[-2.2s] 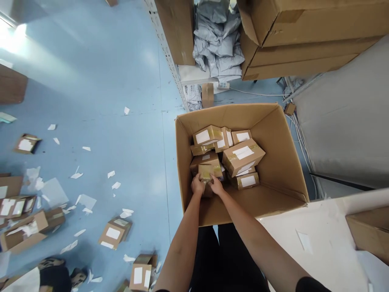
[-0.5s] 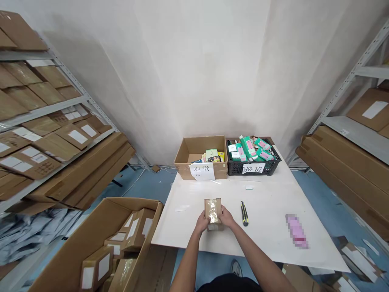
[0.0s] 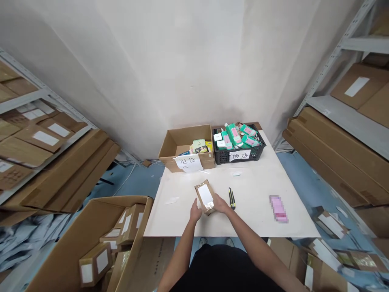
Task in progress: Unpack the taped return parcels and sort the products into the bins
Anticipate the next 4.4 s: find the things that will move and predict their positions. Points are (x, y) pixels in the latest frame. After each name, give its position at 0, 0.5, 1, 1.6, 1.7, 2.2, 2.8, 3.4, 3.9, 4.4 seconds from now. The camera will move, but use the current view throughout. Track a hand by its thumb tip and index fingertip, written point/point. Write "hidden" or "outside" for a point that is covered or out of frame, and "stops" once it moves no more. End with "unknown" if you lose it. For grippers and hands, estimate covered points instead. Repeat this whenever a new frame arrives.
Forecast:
black and yellow utility knife: (232, 199) (232, 198) (228, 198) (210, 192) (212, 194) (219, 211) (225, 214) (221, 203) (221, 202) (228, 201)
right hand: (213, 208)/(211, 193) (232, 194)/(233, 186) (230, 201)/(231, 200) (208, 204)/(209, 191) (208, 207)/(209, 193) (219, 223)/(216, 213) (216, 221)/(221, 218) (219, 209)/(219, 202) (217, 209)/(218, 201) (219, 207)/(223, 200)

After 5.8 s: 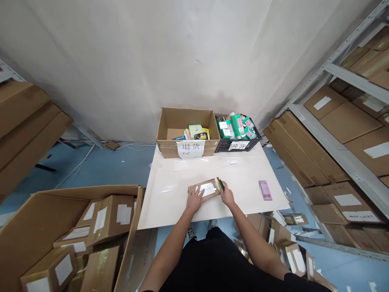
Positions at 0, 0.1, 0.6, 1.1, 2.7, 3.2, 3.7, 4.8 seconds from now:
black and yellow utility knife: (221, 186) (219, 188) (221, 192) hidden (207, 186) (201, 187) (215, 194) (216, 191)
left hand: (204, 199)/(205, 189) (204, 199)/(205, 189) (204, 199)/(205, 189) (199, 194)/(198, 187) (197, 197)/(194, 183) (197, 197)/(194, 183) (199, 195)/(195, 183) (197, 196)/(196, 186)
right hand: (221, 188)/(222, 182) (221, 193)/(219, 185) (226, 198)/(221, 192) unknown

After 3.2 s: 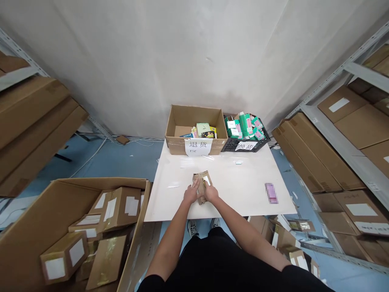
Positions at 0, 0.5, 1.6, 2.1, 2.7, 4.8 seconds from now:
black and yellow utility knife: (207, 185) (220, 193) (221, 190) (226, 194) (214, 171) hidden
left hand: (201, 194)/(200, 181) (204, 193)/(200, 181) (202, 194)/(201, 184) (204, 193)/(201, 184) (199, 202)/(200, 196) (205, 195)/(205, 186)
right hand: (203, 194)/(204, 182) (218, 199)/(221, 189) (223, 194)/(220, 187) (222, 197)/(228, 190) (209, 177)/(216, 169) unknown

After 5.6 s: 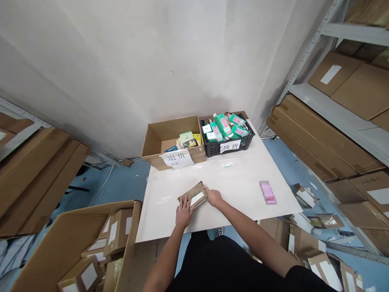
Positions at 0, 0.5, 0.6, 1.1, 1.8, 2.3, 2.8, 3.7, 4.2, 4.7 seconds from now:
small taped cardboard parcel: (194, 197) (194, 197) (194, 196) (196, 197) (197, 192) (201, 192) (202, 192) (204, 192) (199, 195) (199, 193)
black and yellow utility knife: (207, 190) (209, 193) (216, 193) (230, 187) (236, 190) (236, 190) (236, 190) (236, 190) (234, 187) (229, 190)
left hand: (193, 206)/(191, 197) (193, 207)/(191, 197) (193, 206)/(191, 198) (188, 198)/(185, 190) (188, 197)/(189, 191) (192, 198)/(194, 188) (193, 198)/(196, 189) (196, 198)/(199, 191) (192, 204)/(192, 198) (199, 196)/(207, 189)
right hand: (209, 198)/(205, 188) (211, 198)/(210, 193) (216, 197)/(218, 196) (226, 191)/(228, 189) (200, 196)/(207, 181) (204, 194)/(208, 180) (203, 197)/(211, 182) (205, 198)/(210, 183) (230, 192)/(234, 186) unknown

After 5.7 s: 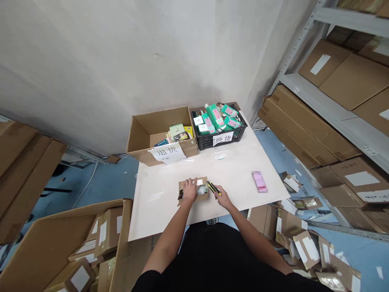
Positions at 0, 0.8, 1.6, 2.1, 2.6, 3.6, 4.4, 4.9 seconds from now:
small taped cardboard parcel: (194, 189) (194, 191) (193, 191) (194, 189) (194, 191) (189, 183) stops
black and yellow utility knife: (214, 189) (208, 196) (208, 196) (213, 196) (213, 195) (208, 190) (214, 191) (213, 198)
green and white product box: (200, 190) (199, 191) (199, 191) (197, 190) (195, 192) (189, 182) stops
left hand: (198, 185)/(196, 178) (196, 186)/(196, 178) (197, 185)/(196, 179) (189, 189)/(194, 180) (190, 188)/(190, 181) (194, 195)/(196, 186) (189, 195)/(192, 187) (192, 191)/(194, 185)
right hand: (214, 192)/(213, 187) (210, 200)/(208, 194) (208, 197)/(208, 194) (213, 200)/(212, 195) (214, 199)/(213, 192) (209, 194)/(207, 190) (213, 194)/(212, 191) (211, 199)/(211, 196)

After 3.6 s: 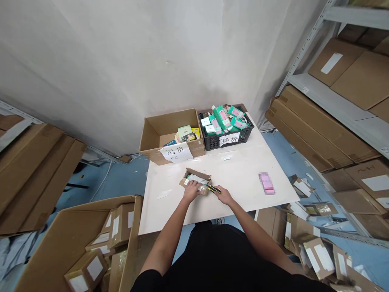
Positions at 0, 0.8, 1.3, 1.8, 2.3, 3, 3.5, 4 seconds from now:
black and yellow utility knife: (214, 189) (220, 190) (219, 197) (235, 186) stops
left hand: (200, 194)/(202, 185) (196, 193)/(198, 186) (199, 190)/(201, 184) (199, 190)/(200, 190) (202, 194)/(202, 192) (195, 200)/(193, 194) (196, 199)/(195, 195) (198, 199)/(196, 191)
right hand: (215, 193)/(213, 189) (220, 193)/(219, 190) (218, 198)/(217, 195) (233, 190)/(232, 190) (229, 186)/(229, 181) (206, 182)/(200, 175) (201, 189)/(197, 189) (203, 184)/(195, 178)

